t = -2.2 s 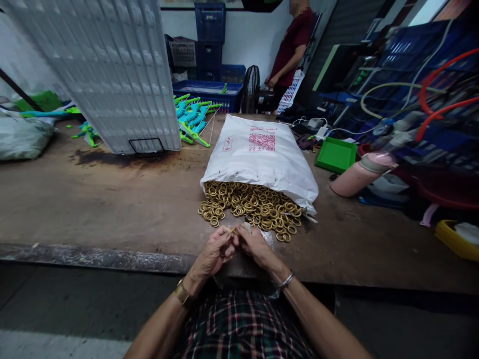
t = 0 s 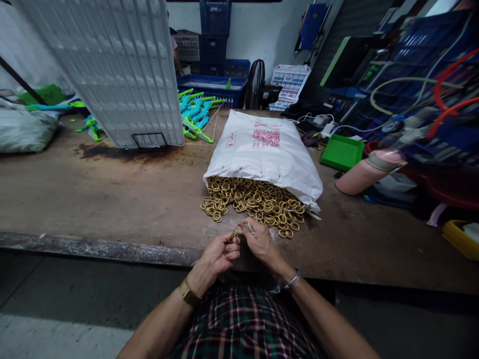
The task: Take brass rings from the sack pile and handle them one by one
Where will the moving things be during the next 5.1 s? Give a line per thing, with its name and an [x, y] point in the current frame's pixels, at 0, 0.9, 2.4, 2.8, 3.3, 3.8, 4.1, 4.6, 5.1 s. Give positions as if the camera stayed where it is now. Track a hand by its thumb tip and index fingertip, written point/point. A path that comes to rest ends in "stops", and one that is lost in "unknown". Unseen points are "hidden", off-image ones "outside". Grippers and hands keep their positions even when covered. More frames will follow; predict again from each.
small trimming knife: [251, 229] [227, 234] [239, 215] [247, 222] [254, 227] [256, 232] [250, 238] [242, 237] [242, 238]
brass ring: [234, 234] [218, 236] hidden hidden hidden hidden hidden hidden hidden
brass ring: hidden hidden [230, 221] [236, 235] stops
left hand: [235, 236]/[235, 235] [225, 235]/[217, 237] [227, 225]/[228, 220] [235, 239]/[241, 228] [246, 238]/[246, 243] [249, 238]/[248, 247] [241, 234]/[241, 243] [240, 229]/[239, 237] [241, 231]/[238, 240]
right hand: [243, 227]/[239, 232] [234, 235]/[230, 233] [233, 221]/[232, 219] [239, 234]/[238, 229] [244, 229]/[246, 237] [248, 232]/[249, 243] [247, 238]/[244, 242] [250, 244]/[242, 242] [248, 244]/[240, 240]

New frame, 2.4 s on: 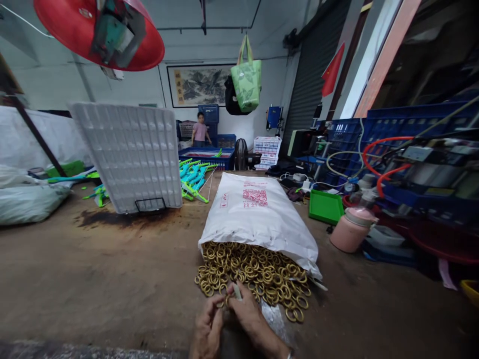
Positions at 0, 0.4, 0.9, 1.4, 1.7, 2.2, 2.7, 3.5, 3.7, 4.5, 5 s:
small trimming knife: [237, 290] [246, 302] [254, 310] [257, 317] [252, 327] [243, 326] [243, 328] [218, 298] [222, 301] [244, 305] [251, 308]
brass ring: [227, 301] [235, 322] [238, 322] [240, 323] [242, 324] [237, 320] [238, 322] hidden hidden hidden hidden
brass ring: hidden [219, 301] [219, 301] [219, 301] [219, 301] [219, 301] [219, 301] hidden hidden [235, 320] [240, 322]
left hand: [224, 308]/[225, 299] [235, 330]/[240, 311] [245, 327]/[247, 335] [248, 328]/[249, 342] [239, 322]/[241, 336] [238, 314]/[238, 327] [239, 317]/[237, 331] [207, 323]/[209, 322] [208, 316]/[207, 322] [233, 318]/[237, 328] [241, 320]/[240, 332]
right hand: [231, 300]/[229, 297] [238, 321]/[237, 312] [242, 313]/[246, 326] [247, 317]/[250, 336] [249, 327]/[245, 335] [253, 337]/[243, 333] [251, 338]/[241, 331] [222, 307]/[218, 297] [227, 308]/[220, 297] [235, 304]/[234, 317] [240, 308]/[244, 322]

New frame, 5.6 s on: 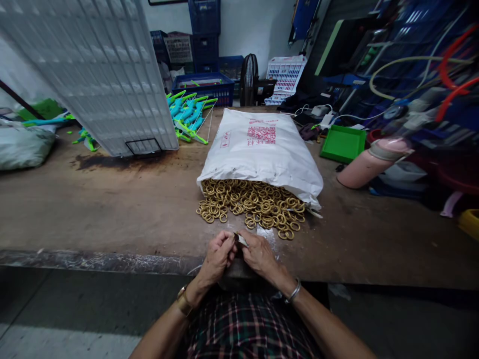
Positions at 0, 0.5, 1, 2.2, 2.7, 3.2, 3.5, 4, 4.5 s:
small trimming knife: [242, 240] [240, 240] [228, 218] [243, 227] [248, 228] [236, 238] [235, 227] [223, 216] [242, 225]
left hand: [234, 235]/[234, 243] [235, 237]/[234, 247] [223, 236]/[225, 244] [233, 236]/[234, 240] [232, 234]/[233, 243] [232, 232]/[231, 242] [232, 240]/[232, 249] [214, 236]/[217, 235] [223, 231]/[222, 230]
right hand: [247, 246]/[238, 244] [245, 246]/[236, 244] [228, 221]/[229, 217] [234, 230]/[236, 237] [240, 229]/[239, 238] [242, 244]/[234, 241] [239, 234]/[235, 232] [229, 217]/[226, 216] [232, 229]/[233, 234]

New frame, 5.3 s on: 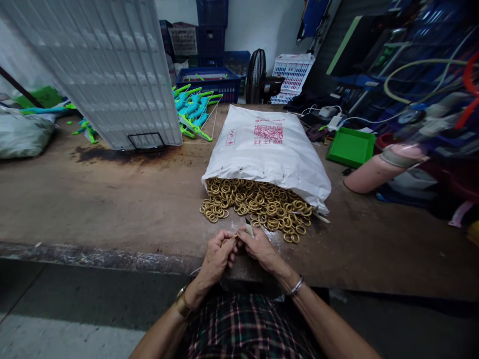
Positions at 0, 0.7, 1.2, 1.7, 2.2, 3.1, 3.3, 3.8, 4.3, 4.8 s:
small trimming knife: [249, 228] [249, 234] [238, 240] [245, 231] [237, 239] [224, 214] [224, 211] [235, 217] [257, 231] [264, 240]
left hand: [237, 237]/[236, 241] [234, 236]/[233, 243] [231, 236]/[231, 241] [233, 237]/[231, 243] [231, 236]/[230, 241] [217, 239]/[218, 245] [216, 240]/[216, 239] [216, 231]/[218, 239] [242, 245]/[247, 239] [252, 250]/[250, 256]
right hand: [238, 231]/[239, 239] [242, 234]/[240, 240] [245, 247]/[237, 241] [249, 240]/[242, 235] [244, 244]/[236, 239] [228, 217]/[226, 212] [226, 213]/[224, 211] [238, 222]/[233, 219] [246, 238]/[244, 234] [250, 242]/[251, 248]

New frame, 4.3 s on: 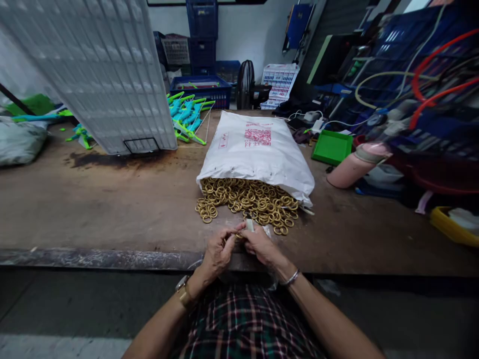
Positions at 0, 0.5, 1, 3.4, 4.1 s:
small trimming knife: [249, 224] [255, 231] [255, 230] [262, 227] [257, 236]
left hand: [235, 237]/[240, 232] [244, 240]/[243, 246] [242, 239]/[241, 246] [254, 289]/[253, 292] [247, 241]/[245, 248]
right hand: [239, 231]/[238, 228] [243, 234]/[244, 240] [247, 231]/[245, 238] [256, 227]/[255, 227] [248, 237]/[249, 242]

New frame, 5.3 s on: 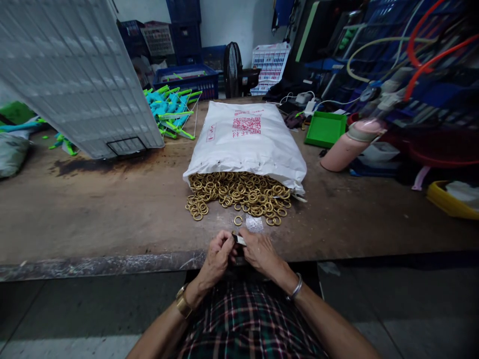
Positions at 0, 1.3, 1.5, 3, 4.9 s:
small trimming knife: [239, 239] [240, 225] [239, 227] [235, 224] [235, 220]
brass ring: [238, 220] [227, 228] [225, 230] [229, 236] hidden
left hand: [234, 237]/[234, 243] [220, 229]/[223, 231] [219, 229]/[221, 230] [226, 236]/[226, 244] unknown
right hand: [246, 246]/[240, 241] [229, 227]/[233, 231] [227, 230]/[232, 234] [239, 231]/[235, 228] [227, 221]/[226, 228]

